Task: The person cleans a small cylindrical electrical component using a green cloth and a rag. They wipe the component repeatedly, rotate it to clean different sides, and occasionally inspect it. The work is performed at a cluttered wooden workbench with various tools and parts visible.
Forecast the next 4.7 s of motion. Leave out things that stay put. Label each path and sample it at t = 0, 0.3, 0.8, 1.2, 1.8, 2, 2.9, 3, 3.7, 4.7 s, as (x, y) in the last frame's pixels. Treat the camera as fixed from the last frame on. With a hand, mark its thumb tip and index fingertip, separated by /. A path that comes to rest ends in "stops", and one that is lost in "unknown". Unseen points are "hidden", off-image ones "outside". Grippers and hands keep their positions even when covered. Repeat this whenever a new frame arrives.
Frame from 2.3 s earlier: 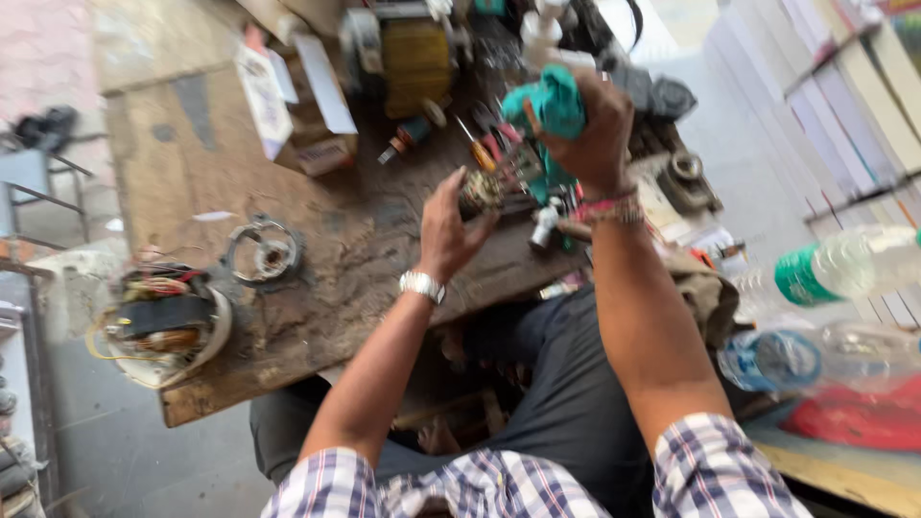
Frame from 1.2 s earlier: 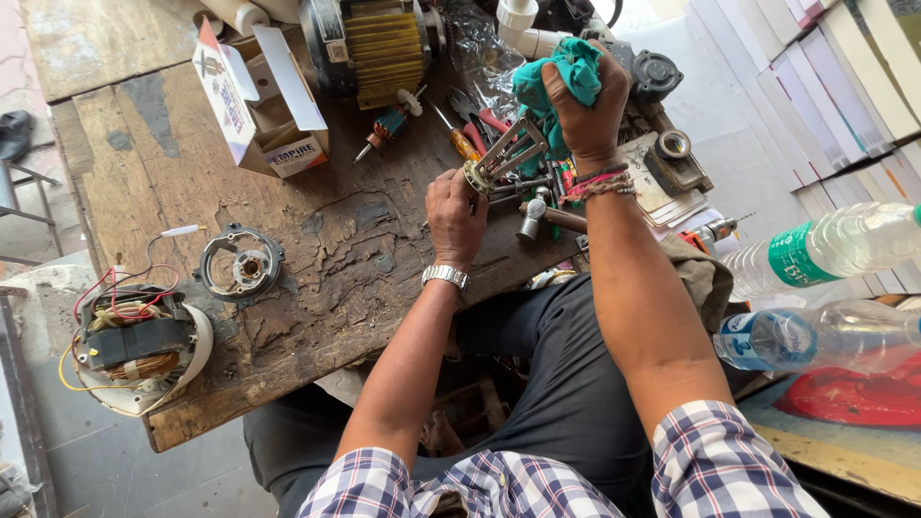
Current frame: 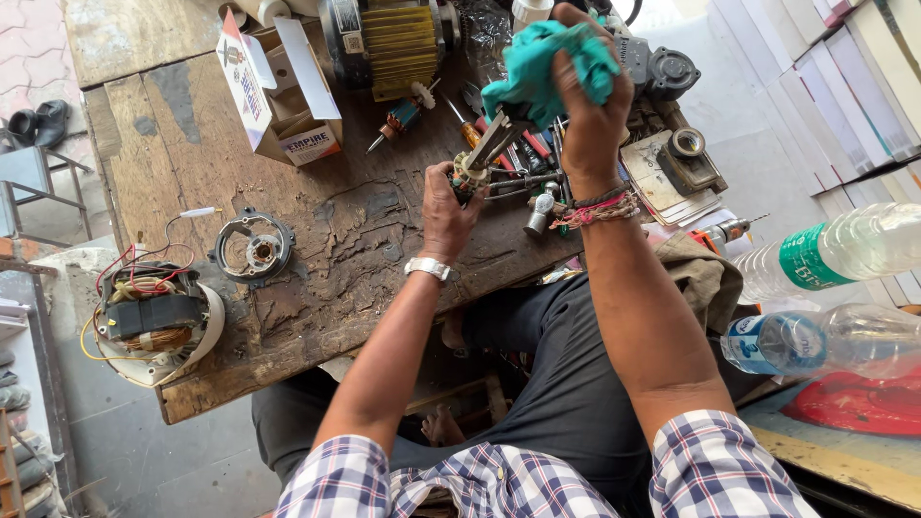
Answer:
green cloth: (550, 69) (536, 90) (509, 105) (621, 156) (445, 289) stops
wooden-handled hammer: (551, 213) (551, 213) (551, 213) (551, 213) (558, 211) (551, 207) (505, 125) (541, 106) (544, 105) (580, 104)
cylindrical motor armature: (466, 177) (465, 181) (449, 185) (436, 188) (443, 186) (440, 187) (440, 189) (438, 188) (446, 189) (436, 189)
T-handled bearing puller: (492, 141) (481, 135) (457, 122) (436, 111) (447, 104) (442, 99) (439, 103) (437, 102) (456, 104) (428, 105)
left hand: (487, 182)/(456, 161) (476, 191)/(451, 169) (467, 107)/(489, 125) (406, 80)/(441, 106) (414, 66)/(451, 108) (411, 65)/(448, 106) (410, 68)/(448, 109) (404, 68)/(438, 109) (425, 67)/(459, 106) (397, 70)/(434, 108)
right hand: (561, 53)/(566, 21) (611, 47)/(577, 46) (586, 69)/(531, 50) (619, 75)/(599, 87) (567, 220)/(588, 216) (578, 218)/(583, 209) (500, 168)/(500, 152) (513, 157)/(517, 137) (516, 161)/(518, 129) (538, 148)/(546, 124)

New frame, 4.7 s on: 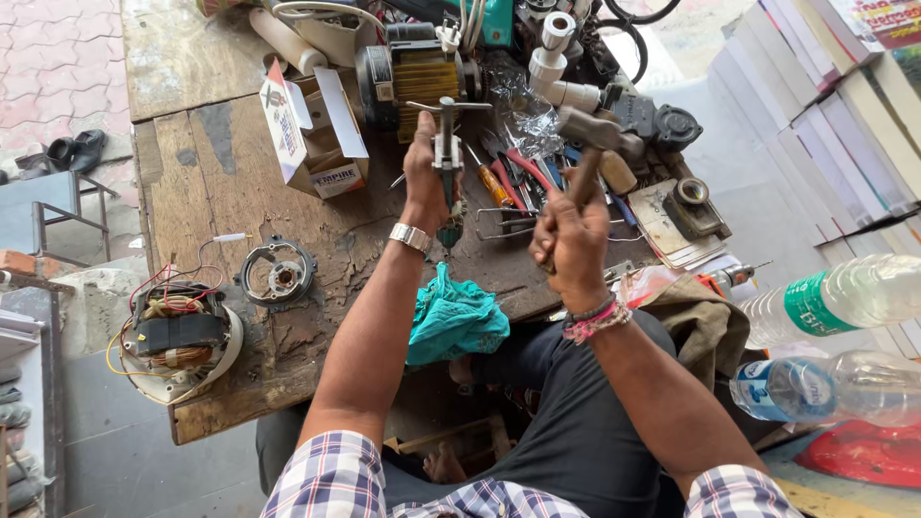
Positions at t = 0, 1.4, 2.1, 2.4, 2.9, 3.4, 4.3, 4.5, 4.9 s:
green cloth: (455, 318) (455, 318) (455, 318) (455, 318) (455, 318) (393, 258) (413, 255) (419, 263) (370, 197)
wooden-handled hammer: (591, 151) (566, 269) (606, 250) stops
T-handled bearing puller: (448, 147) (456, 148) (460, 151) (468, 155) (488, 156) (492, 153) (490, 158) (488, 160) (480, 159)
left hand: (421, 115)/(452, 150) (427, 120)/(461, 158) (429, 124)/(466, 159) (440, 124)/(475, 148) (462, 276)/(426, 238) (364, 277)/(369, 251) (410, 274)/(380, 214) (406, 264)/(405, 213) (328, 200)/(330, 184)
right hand: (550, 190)/(558, 168) (606, 286)/(602, 266) (479, 261)/(485, 255) (449, 220)/(474, 136) (456, 188)/(463, 154) (469, 196)/(475, 160) (467, 200)/(476, 154) (466, 203)/(473, 155) (460, 213)/(464, 165)

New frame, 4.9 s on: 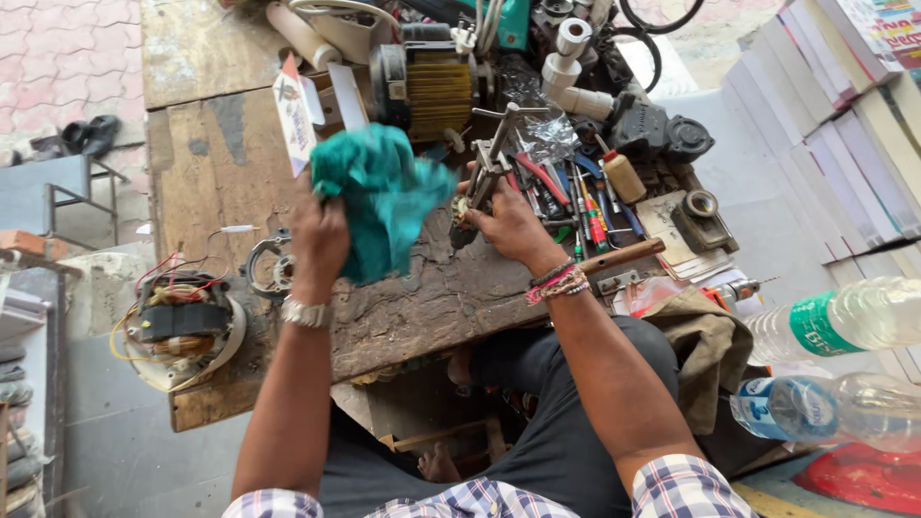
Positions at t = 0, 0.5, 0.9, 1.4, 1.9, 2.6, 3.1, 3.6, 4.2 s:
green cloth: (377, 194) (452, 187) (460, 196) (390, 190) (405, 185) (429, 228) (432, 240) (409, 249) (409, 244)
cylindrical motor armature: (463, 223) hidden hidden hidden hidden (372, 251) (373, 256) (354, 258) (341, 255)
T-handled bearing puller: (489, 161) (474, 162) (487, 182) (376, 169) (380, 163) (474, 232) (483, 232) (474, 252) (470, 257)
left hand: (335, 196)/(338, 179) (472, 221)/(459, 167) (489, 229)/(473, 164) (422, 186)/(398, 173) (426, 175)/(407, 161) (461, 241)/(449, 212) (474, 248)/(461, 217) (438, 267)/(445, 229) (431, 269)/(424, 260)
right hand: (466, 214)/(472, 167) (469, 233)/(454, 184) (500, 243)/(479, 192) (506, 206)/(490, 185) (515, 205)/(500, 185) (471, 212)/(487, 208) (478, 190)/(491, 205) (484, 236)/(482, 234) (481, 240)/(479, 238)

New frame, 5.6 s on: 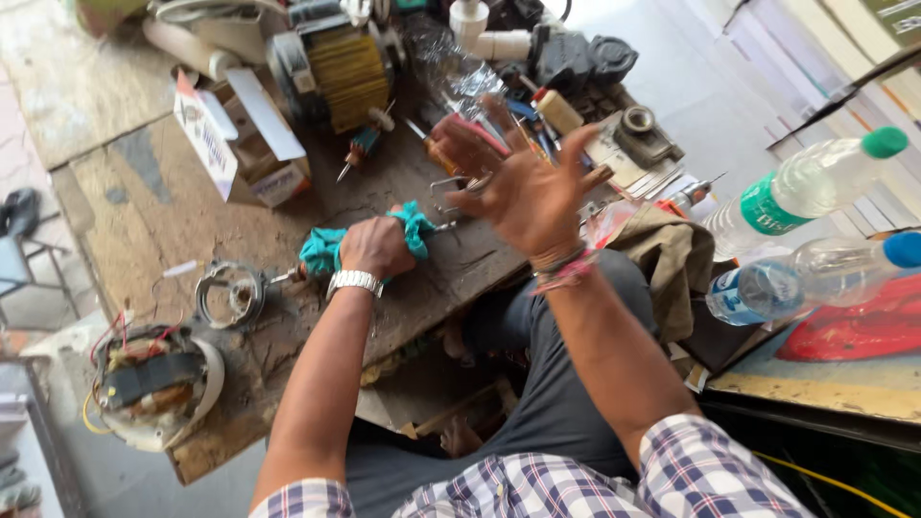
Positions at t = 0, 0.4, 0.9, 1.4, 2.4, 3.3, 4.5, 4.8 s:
T-handled bearing puller: (432, 229) (434, 227) (433, 233) (436, 233) (440, 235) (439, 236) (420, 218) (413, 217)
dark metal puller jaws: (452, 193) (452, 193) (455, 194) (497, 133) (422, 156) stops
left hand: (403, 245)/(397, 223) (402, 247)/(395, 231) (401, 251)/(393, 240) (401, 250)/(393, 245) (409, 249)/(402, 227) (407, 246)/(396, 241) (392, 236)/(382, 216) (395, 232)/(377, 215)
right hand: (587, 129)/(492, 108) (497, 121)/(496, 77) (478, 189)/(468, 164) (497, 140)/(501, 111) (442, 180)/(442, 149) (470, 211)/(461, 200) (451, 208)/(450, 192) (446, 199)/(443, 172)

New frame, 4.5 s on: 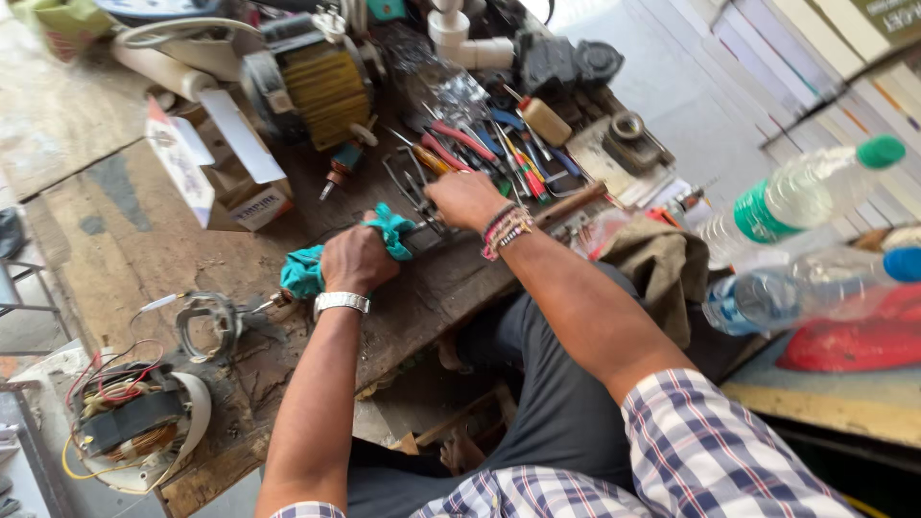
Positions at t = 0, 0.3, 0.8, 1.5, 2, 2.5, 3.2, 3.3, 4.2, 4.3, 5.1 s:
green cloth: (343, 253) (338, 252) (351, 248) (350, 247) (321, 261) (336, 248) (342, 255) (342, 256) (375, 275) stops
brown rag: (662, 262) (662, 262) (646, 251) (437, 186) (406, 203) (438, 173) (407, 214) (413, 229) (444, 266) (443, 266) (454, 254)
cylindrical motor armature: (288, 294) (280, 292) (294, 287) (294, 289) (301, 295) (298, 293) (309, 292) (312, 292) (336, 309) stops
left hand: (382, 250)/(371, 229) (385, 246)/(365, 229) (398, 240)/(380, 226) (389, 239)/(376, 220) (399, 237)/(376, 211) (395, 228)/(365, 215) (381, 237)/(377, 218) (387, 238)/(385, 217) (427, 267)/(418, 258) (425, 260)/(418, 259) (435, 267)/(419, 243)
right hand: (441, 218)/(439, 202) (435, 211)/(431, 183) (662, 276)/(644, 247) (458, 188)/(444, 151) (447, 188)/(433, 170) (480, 123)/(457, 125) (393, 201)/(418, 201) (401, 190)/(423, 201) (438, 211)/(450, 223) (441, 211)/(451, 223) (428, 229)/(439, 233)

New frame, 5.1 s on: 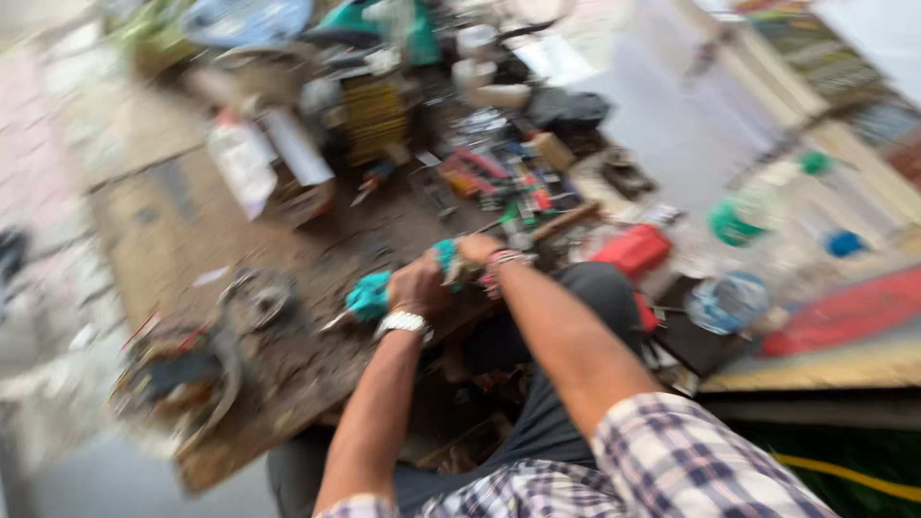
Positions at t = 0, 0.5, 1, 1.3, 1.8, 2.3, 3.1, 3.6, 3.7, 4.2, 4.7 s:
green cloth: (389, 288) (382, 286) (386, 303) (382, 306) (383, 305) (376, 307) (399, 299) stops
brown rag: (463, 268) (485, 285) (442, 208) (430, 183) (512, 142) (426, 209) (446, 213) (467, 170) (477, 166) (454, 177) (447, 178)
cylindrical motor armature: (350, 314) (336, 319) (336, 333) (331, 335) (331, 334) (329, 335) (351, 330) stops
T-handled bearing puller: hidden (454, 261) (460, 284) (458, 287) (459, 285) (453, 284) (473, 280) stops
left hand: (444, 281)/(430, 258) (435, 278)/(419, 268) (430, 290)/(420, 278) (430, 303)/(419, 284) (430, 303)/(417, 282) (427, 304)/(415, 285) (439, 296)/(431, 282) stops
right hand: (438, 247)/(447, 253) (482, 272)/(483, 260) (451, 206)/(444, 180) (450, 185)/(447, 162) (516, 145)/(525, 130) (428, 220)/(426, 186) (455, 212)/(442, 185) (478, 166)/(476, 151) (482, 158)/(483, 145) (468, 167)/(467, 156) (462, 171)/(461, 159)

